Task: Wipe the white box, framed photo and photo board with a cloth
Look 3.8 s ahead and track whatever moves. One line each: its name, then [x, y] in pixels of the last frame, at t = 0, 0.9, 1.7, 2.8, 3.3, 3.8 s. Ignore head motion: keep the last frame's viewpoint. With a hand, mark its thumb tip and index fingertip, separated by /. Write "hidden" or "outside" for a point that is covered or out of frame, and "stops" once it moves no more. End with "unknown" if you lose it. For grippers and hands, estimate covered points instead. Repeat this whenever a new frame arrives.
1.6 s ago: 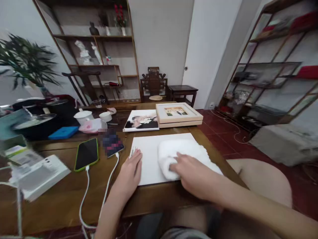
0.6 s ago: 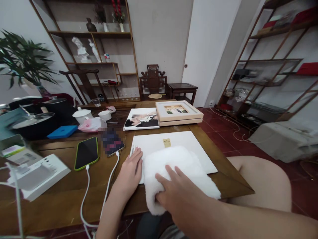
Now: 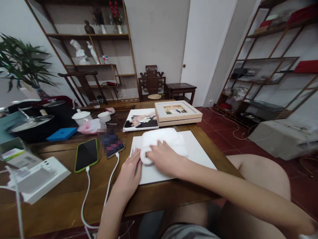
white fluffy cloth: [161, 139] [156, 155] [146, 128] [191, 144] [183, 133] [204, 167]
left hand: [142, 161]/[146, 152] [135, 154]/[135, 142] [143, 161]/[146, 153] stops
right hand: [156, 158]/[151, 158] [154, 186]/[155, 190] [139, 142]/[135, 143] [209, 160]/[199, 165] [193, 137]/[190, 141] [226, 191]/[217, 198]

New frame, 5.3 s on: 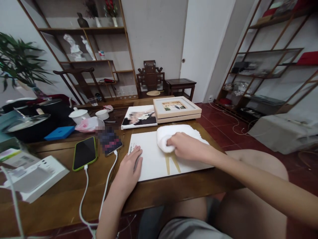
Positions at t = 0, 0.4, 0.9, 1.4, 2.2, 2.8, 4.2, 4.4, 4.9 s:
white fluffy cloth: [176, 132] [179, 149] [177, 144] [179, 133] [175, 162] [163, 126] [165, 155] [162, 133] [146, 132]
left hand: [142, 158]/[143, 151] [142, 158]/[144, 151] [143, 158]/[144, 151] [142, 158]/[143, 151] [142, 158]/[143, 151] [142, 158]/[144, 151] [140, 156]/[143, 148] [143, 159]/[148, 155] [143, 158]/[148, 155]
right hand: [180, 148]/[171, 152] [190, 172]/[180, 178] [180, 166]/[173, 169] [187, 150]/[176, 151] [165, 197]/[162, 195] [156, 137]/[152, 138] [167, 186]/[165, 189] [161, 148]/[157, 151] [147, 145]/[143, 147]

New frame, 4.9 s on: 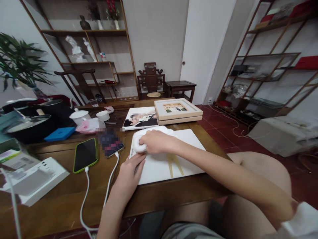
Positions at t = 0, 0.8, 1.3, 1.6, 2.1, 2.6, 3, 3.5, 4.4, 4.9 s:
white fluffy cloth: [148, 133] [167, 125] [200, 154] [185, 135] [201, 155] [182, 127] [207, 161] [186, 128] [185, 129] [191, 141]
right hand: [149, 147]/[145, 149] [168, 134]/[164, 137] [216, 176]/[204, 181] [199, 147]/[191, 150] [220, 175]/[209, 182] [191, 138]/[184, 141] [231, 187]/[222, 197] [194, 141]/[185, 144] [192, 143]/[183, 145] [208, 158]/[195, 161]

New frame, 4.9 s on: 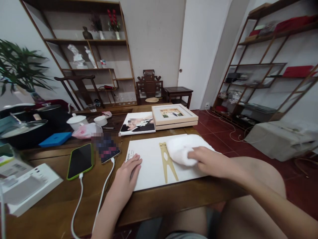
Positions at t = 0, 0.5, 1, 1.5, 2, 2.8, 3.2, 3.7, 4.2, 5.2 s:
white fluffy cloth: [187, 146] [182, 151] [173, 135] [185, 164] [173, 131] [170, 150] [164, 139] [164, 146] [163, 151] [160, 163]
left hand: [140, 165]/[143, 162] [140, 165]/[143, 161] [140, 166]/[144, 162] [140, 166]/[143, 162] [140, 165]/[144, 162] [140, 166]/[144, 161] [140, 165]/[144, 161] [140, 166]/[144, 162] [140, 166]/[144, 162] [133, 160]/[136, 152]
right hand: [203, 163]/[191, 166] [186, 177]/[172, 177] [180, 152]/[170, 154] [192, 199]/[178, 199] [171, 140]/[165, 142] [165, 176]/[157, 173] [158, 156]/[155, 158] [159, 166]/[156, 168] [158, 179]/[157, 180] [156, 195]/[157, 198]

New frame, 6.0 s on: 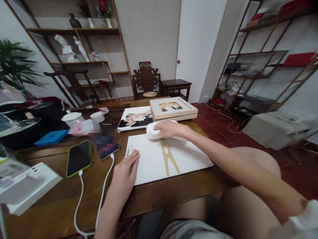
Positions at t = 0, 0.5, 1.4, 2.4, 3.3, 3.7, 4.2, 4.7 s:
white fluffy cloth: [159, 127] [181, 131] [185, 135] [197, 158] [182, 146] [173, 135] [179, 166] [167, 131]
right hand: [161, 133]/[158, 137] [191, 142]/[184, 146] [201, 147]/[196, 151] [196, 186]/[187, 188] [182, 169]/[174, 171] [177, 151]/[169, 153] [182, 208]/[173, 208] [161, 146]/[157, 148]

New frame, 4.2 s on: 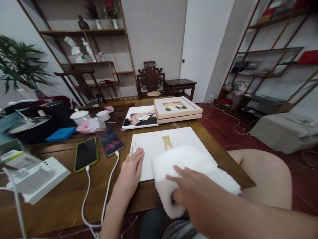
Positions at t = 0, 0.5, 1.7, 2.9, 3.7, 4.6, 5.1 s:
white fluffy cloth: [183, 165] [171, 130] [170, 157] [156, 128] [184, 131] [190, 137] [185, 132]
right hand: [185, 207]/[176, 206] [165, 144]/[160, 146] [166, 194]/[164, 192] [151, 141]/[149, 143] [195, 142]/[188, 147] [202, 152]/[194, 156] [196, 139]/[188, 143]

